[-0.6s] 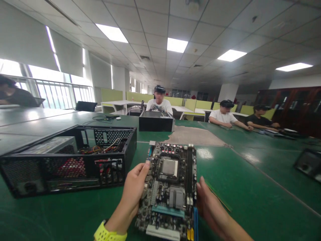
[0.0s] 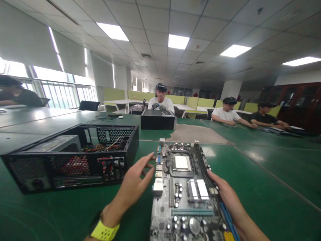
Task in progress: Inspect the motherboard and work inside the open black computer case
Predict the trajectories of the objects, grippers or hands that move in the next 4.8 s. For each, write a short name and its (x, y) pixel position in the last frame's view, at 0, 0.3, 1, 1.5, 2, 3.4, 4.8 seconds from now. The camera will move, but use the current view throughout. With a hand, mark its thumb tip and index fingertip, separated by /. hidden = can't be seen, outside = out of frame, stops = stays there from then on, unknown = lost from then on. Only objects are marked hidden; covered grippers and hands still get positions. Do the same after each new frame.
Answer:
black motherboard: (187, 194) (193, 208) (177, 171) (205, 212) (205, 219) (204, 223) (204, 223)
green RAM stick: hidden hidden hidden hidden (213, 184) (186, 185) hidden
left hand: (155, 170)/(157, 153) (162, 186)/(171, 178) (169, 182)/(159, 188) outside/(192, 218) outside/(208, 235) (178, 182)/(180, 184) (186, 180)/(187, 180)
right hand: (206, 172)/(201, 171) (202, 177)/(196, 178) (211, 162)/(196, 175) (220, 183)/(219, 185) (220, 180)/(225, 185) (193, 187)/(191, 190) (172, 223)/(169, 203)

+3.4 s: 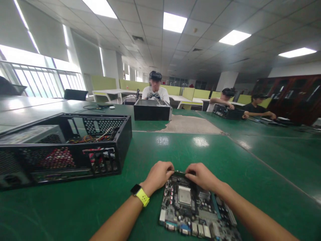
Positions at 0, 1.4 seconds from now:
left hand: (173, 172)/(174, 174) (180, 169)/(181, 169)
right hand: (186, 176)/(185, 178) (166, 210)/(163, 192)

